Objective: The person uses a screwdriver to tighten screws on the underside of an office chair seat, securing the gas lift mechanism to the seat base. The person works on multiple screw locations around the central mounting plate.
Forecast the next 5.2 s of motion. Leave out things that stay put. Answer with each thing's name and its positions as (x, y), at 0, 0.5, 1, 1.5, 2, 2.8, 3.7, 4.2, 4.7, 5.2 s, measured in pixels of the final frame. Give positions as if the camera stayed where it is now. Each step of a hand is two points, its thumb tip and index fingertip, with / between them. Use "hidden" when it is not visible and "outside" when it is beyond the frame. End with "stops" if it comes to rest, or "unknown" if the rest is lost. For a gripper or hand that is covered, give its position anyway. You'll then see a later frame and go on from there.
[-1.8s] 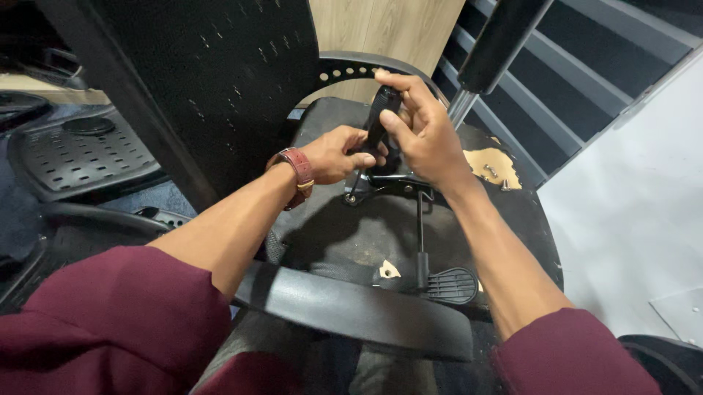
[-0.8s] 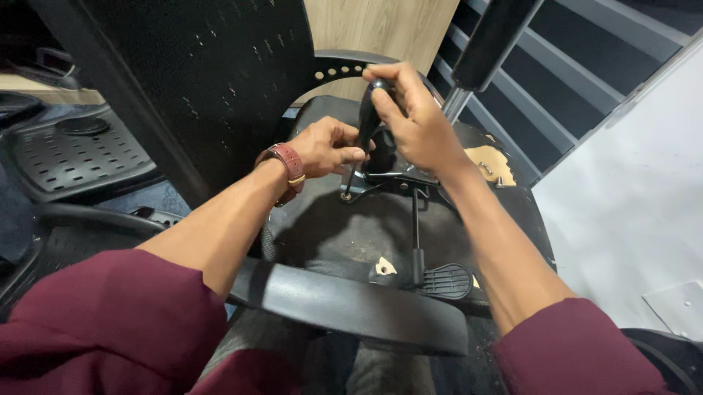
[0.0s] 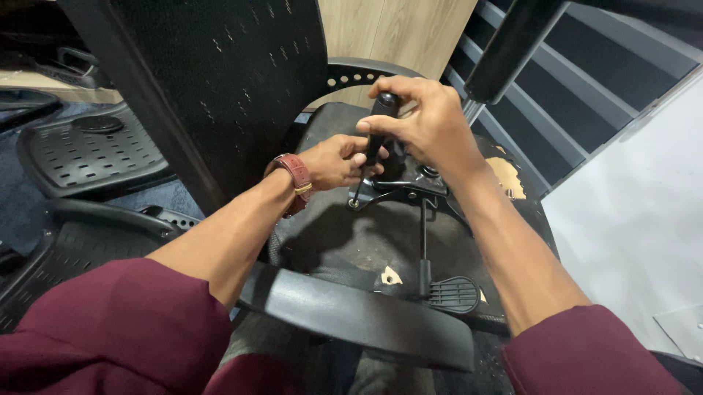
black-handled screwdriver: (373, 145) (378, 152) (377, 146) (381, 153) (372, 156) (379, 154) (378, 160) (381, 146) (379, 153) (379, 147)
left hand: (367, 163)/(386, 158) (380, 176)/(391, 169) (375, 173)/(383, 164) (339, 203)/(339, 179) (339, 205)/(331, 178) (339, 205)/(331, 178) (363, 191)/(364, 169) (373, 177)/(376, 172) (372, 176)/(376, 177) (369, 178)/(376, 178)
right hand: (362, 124)/(375, 102) (351, 118)/(400, 117) (376, 149)/(373, 123) (386, 164)/(381, 139) (370, 148)/(385, 130) (390, 168)/(375, 141) (375, 150)/(409, 136) (390, 151)/(388, 131) (375, 139)/(409, 130) (387, 152)/(378, 132)

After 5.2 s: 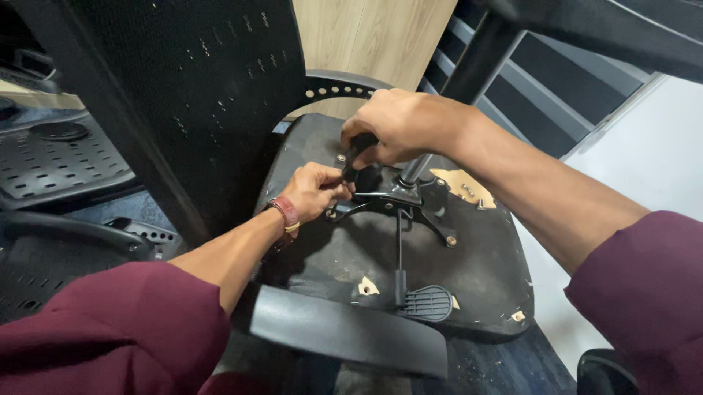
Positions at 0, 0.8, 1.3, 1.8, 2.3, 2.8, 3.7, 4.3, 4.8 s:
black-handled screwdriver: (353, 162) (354, 165) (351, 171) (359, 176) (404, 198) (412, 214) (366, 212) (320, 198) (301, 169)
black office chair: (382, 228) (382, 228) (382, 228) (382, 228) (382, 228) (396, 221) (396, 214) (383, 222) (383, 225)
small silver screw: (332, 213) (333, 213) (331, 215) (335, 209) (341, 195) stops
left hand: (344, 192)/(350, 192) (346, 191)/(352, 191) (346, 191)/(349, 197) (349, 195)/(355, 191) (349, 229)/(354, 175) (346, 245)/(345, 190) (322, 229)/(340, 184) (306, 216)/(316, 189) (299, 185)/(302, 174)
right hand: (360, 169)/(351, 149) (360, 174)/(357, 143) (346, 157)/(381, 151) (361, 173)/(389, 163) (407, 207)/(422, 191) (425, 233)/(428, 225) (375, 226)/(383, 221) (327, 209)/(327, 207) (313, 182)/(312, 185)

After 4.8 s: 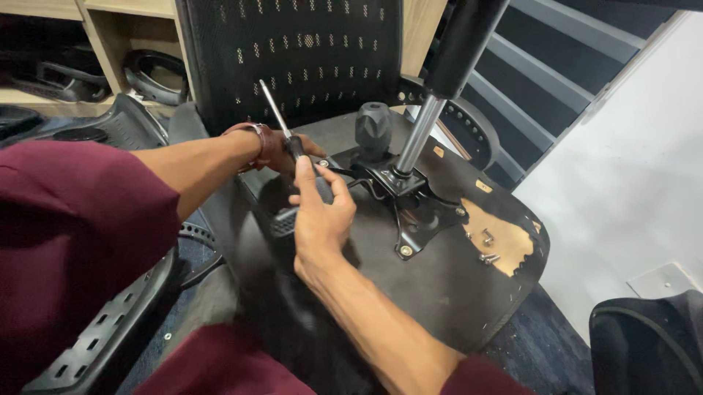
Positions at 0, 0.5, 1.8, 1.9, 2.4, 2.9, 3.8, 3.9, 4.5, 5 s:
black-handled screwdriver: (295, 148) (394, 190) (393, 197) (393, 198) (406, 205) (473, 226) (501, 246) (498, 245) (451, 224) (437, 208)
black office chair: (379, 211) (382, 212) (388, 223) stops
small silver screw: hidden hidden (471, 288) (471, 288) (471, 288) (471, 288) (463, 284) (458, 275) (363, 229) (344, 213)
left hand: (308, 170)/(313, 160) (352, 172)/(343, 168) (375, 210)/(385, 177) (374, 210)/(385, 177) (375, 214)/(381, 182) (435, 238)/(443, 232) (463, 289)/(462, 275) (455, 283)/(452, 272) (368, 243)/(369, 234) (347, 227)/(351, 212)
right hand: (303, 160)/(308, 165) (400, 201)/(403, 201) (395, 205)/(403, 207) (397, 205)/(403, 207) (411, 217)/(411, 216) (487, 239)/(509, 238) (533, 244)/(549, 244) (529, 242)/(545, 243) (480, 218)/(494, 212) (468, 201)/(486, 191)

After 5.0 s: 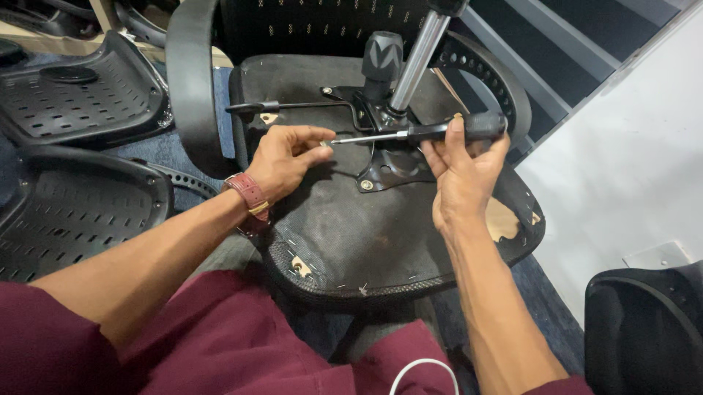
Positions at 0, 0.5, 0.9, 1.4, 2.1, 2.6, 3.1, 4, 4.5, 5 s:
black-handled screwdriver: (423, 133) (421, 129) (412, 106) (370, 70) (340, 72) (329, 79) (317, 77) (303, 80) (297, 76) (295, 77)
small silver screw: (327, 144) (329, 148) (323, 152) (305, 154) (286, 161) stops
left hand: (328, 154)/(333, 139) (330, 157)/(334, 145) (327, 160)/(332, 147) (303, 162)/(308, 151) (287, 169)/(294, 159) (286, 178)/(288, 166) (286, 175)/(288, 163) (288, 174)/(285, 134) (287, 177)/(272, 123) (287, 173)/(267, 118)
right hand: (456, 121)/(478, 116) (452, 118)/(488, 104) (432, 98)/(503, 53) (374, 56)/outside (343, 54)/outside (332, 69)/outside (319, 70)/outside (309, 56)/outside (315, 25)/outside (300, 29)/outside

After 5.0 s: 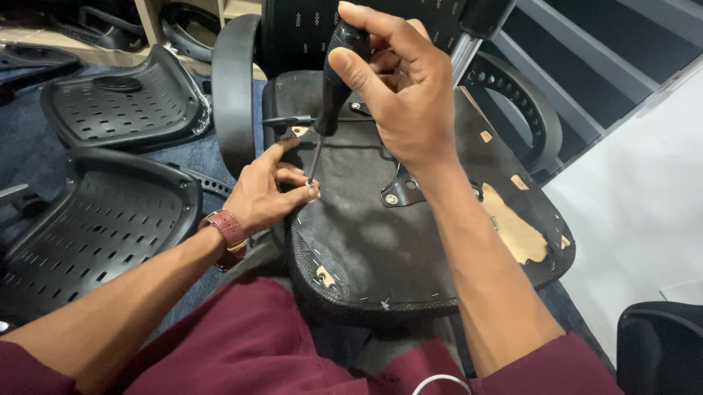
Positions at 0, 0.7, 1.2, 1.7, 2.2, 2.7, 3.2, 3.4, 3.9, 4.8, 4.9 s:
left hand: (312, 193)/(297, 139) (314, 196)/(301, 148) (312, 195)/(299, 148) (312, 195)/(300, 150) (313, 196)/(302, 152) (310, 197)/(302, 154) (309, 199)/(304, 158) (309, 199)/(303, 159) (306, 197)/(298, 155) stops
right hand: (338, 65)/(348, 17) (322, 58)/(332, 10) (346, 45)/outside (340, 54)/(342, 6) (332, 55)/(352, 17) (337, 50)/outside (346, 66)/(336, 13) (351, 62)/(352, 11) (339, 55)/(335, 4) (316, 67)/(308, 22) (312, 67)/(319, 19)

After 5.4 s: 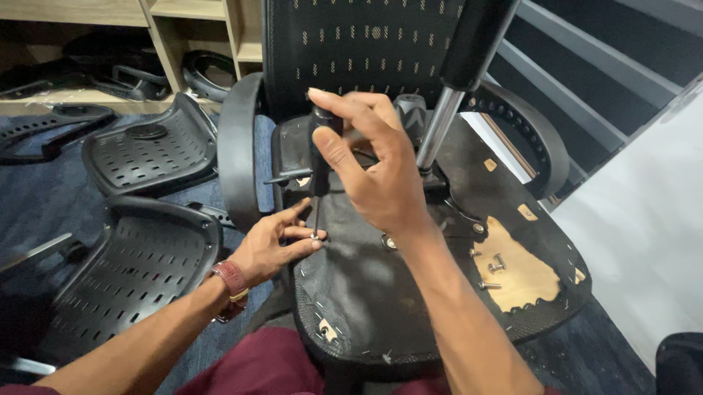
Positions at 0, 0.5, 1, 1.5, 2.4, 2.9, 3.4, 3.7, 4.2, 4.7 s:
right hand: (314, 134)/(312, 94) (319, 133)/(314, 97) (318, 124)/(321, 92) (315, 131)/(323, 93) (318, 111)/(325, 88) (321, 125)/(320, 98) (309, 139)/(327, 103) (312, 140)/(301, 97) (311, 138)/(307, 85) (297, 153)/(301, 95)

